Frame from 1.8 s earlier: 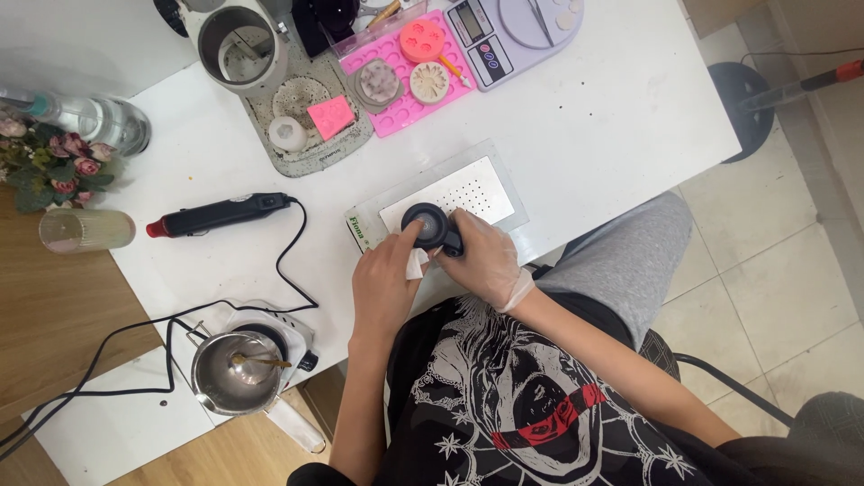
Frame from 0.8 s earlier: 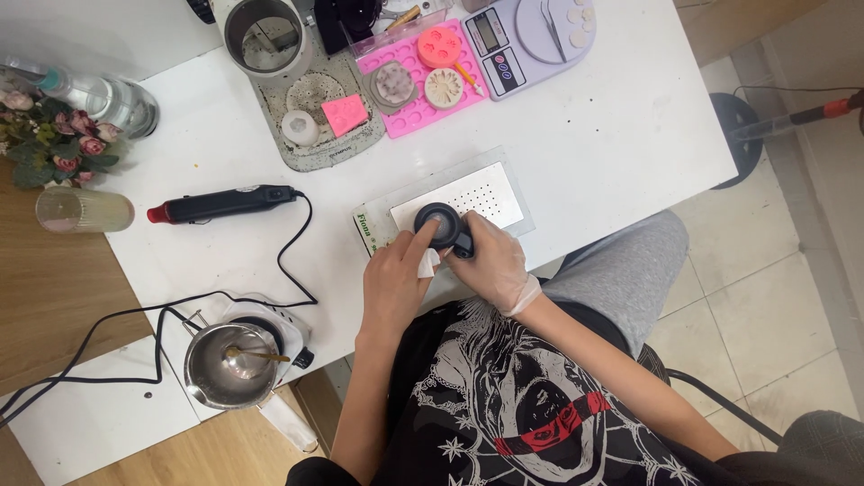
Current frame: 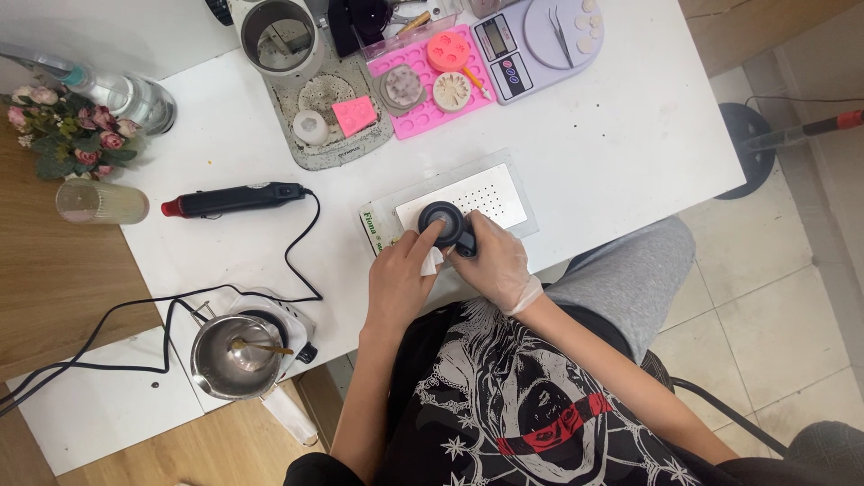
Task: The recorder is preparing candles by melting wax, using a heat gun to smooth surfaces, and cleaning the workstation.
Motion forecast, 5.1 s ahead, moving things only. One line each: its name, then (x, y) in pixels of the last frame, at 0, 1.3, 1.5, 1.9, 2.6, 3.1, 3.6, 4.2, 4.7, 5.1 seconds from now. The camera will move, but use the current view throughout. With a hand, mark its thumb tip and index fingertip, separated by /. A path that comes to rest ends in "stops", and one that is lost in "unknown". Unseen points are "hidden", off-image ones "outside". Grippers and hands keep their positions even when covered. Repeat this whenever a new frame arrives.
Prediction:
black handheld mini fan: (447, 225) (447, 222) (446, 225) (465, 217) (479, 200) (459, 213) stops
crumpled white tissue: (431, 262) hidden hidden hidden (509, 369) (457, 302) hidden hidden hidden hidden
left hand: (439, 262)/(437, 221) outside outside outside (504, 382)/(495, 348) (452, 317)/(445, 272) (441, 292)/(457, 235) (439, 285)/(448, 231) stops
right hand: (445, 252)/(466, 227) (446, 251)/(464, 229) (447, 252)/(461, 232) (464, 249)/(465, 222) (479, 222)/(472, 207) (466, 237)/(456, 210) (468, 237)/(456, 216) stops

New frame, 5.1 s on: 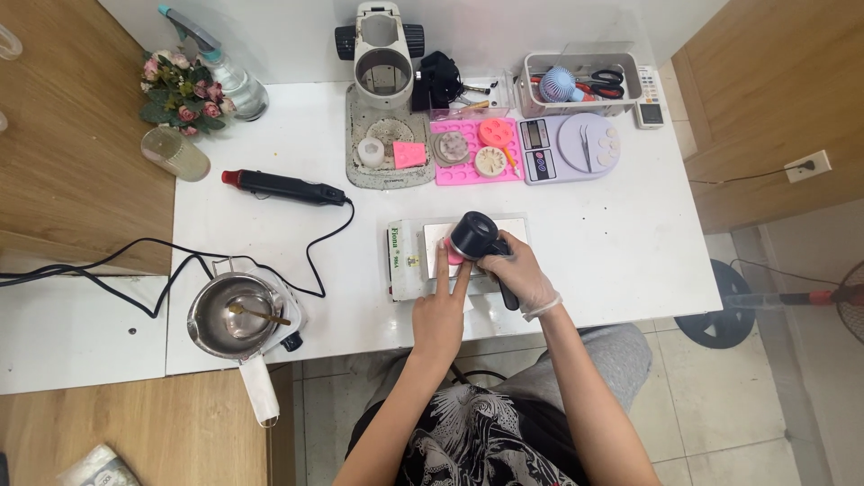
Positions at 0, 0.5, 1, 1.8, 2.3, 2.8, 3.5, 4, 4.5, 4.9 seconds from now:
left hand: (443, 303)/(464, 256) (441, 303)/(462, 255) (438, 303)/(464, 256) (439, 301)/(464, 253) (438, 300)/(465, 251) (437, 300)/(464, 250) (458, 268)/(453, 239) (461, 265)/(439, 233) (457, 268)/(438, 237) (458, 268)/(443, 242)

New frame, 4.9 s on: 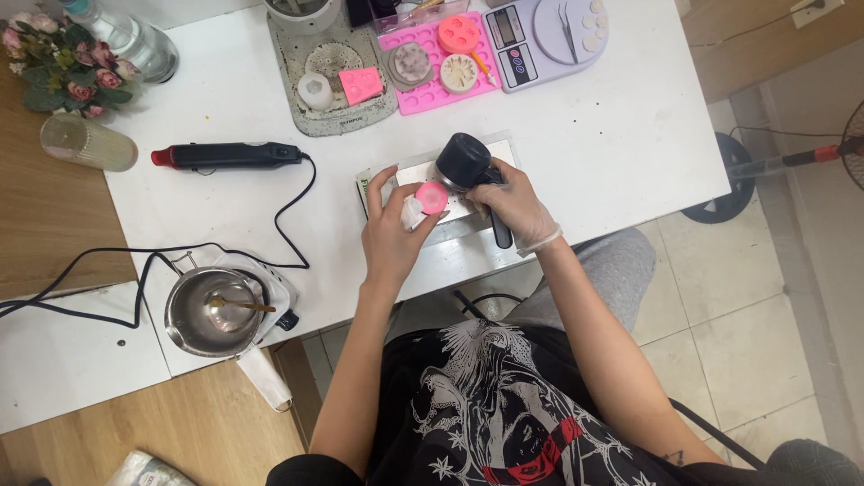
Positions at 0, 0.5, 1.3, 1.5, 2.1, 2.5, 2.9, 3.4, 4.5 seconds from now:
crumpled white tissue: (412, 212) (411, 217) (420, 215) (419, 212) (412, 210) (409, 205) (400, 203) (404, 200) (416, 192)
left hand: (445, 216)/(423, 190) (440, 220)/(426, 182) (448, 217)/(431, 181) (451, 212)/(425, 187) (441, 213)/(427, 184) (443, 204)/(413, 184) (427, 208)/(415, 174) (432, 212)/(423, 168) (446, 208)/(433, 172)

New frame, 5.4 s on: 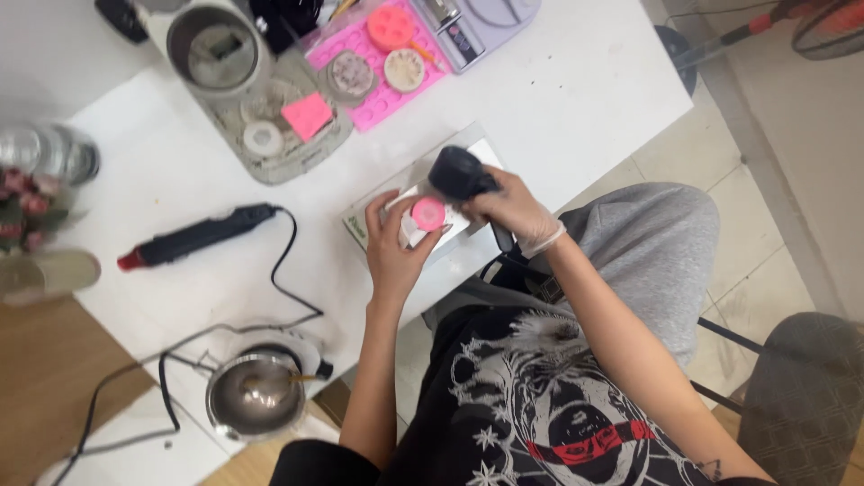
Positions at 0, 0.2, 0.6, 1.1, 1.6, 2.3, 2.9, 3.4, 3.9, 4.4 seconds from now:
black handheld mini fan: (467, 180) (468, 178) (465, 180) (471, 181) (464, 186) (462, 188) (462, 190) (450, 205) (433, 219) (437, 221)
crumpled white tissue: (410, 229) (405, 249) (443, 272) (443, 268) (445, 267) (457, 258) (463, 263) (416, 289) (418, 259) (413, 258)
left hand: (443, 230)/(417, 205) (443, 243)/(399, 204) (444, 263)/(430, 261) (439, 278)/(431, 259) (441, 280)/(436, 258) (452, 269)/(444, 249) (460, 275)/(449, 252) (431, 270)/(413, 275) (441, 251)/(393, 227) (434, 250)/(392, 223)
right hand: (472, 210)/(462, 188) (474, 206)/(465, 194) (471, 206)/(462, 198) (481, 207)/(464, 193) (473, 210)/(462, 199) (469, 214)/(457, 198) (468, 215)/(458, 199) (459, 231)/(454, 208) (445, 246)/(453, 219) (449, 249)/(454, 221)

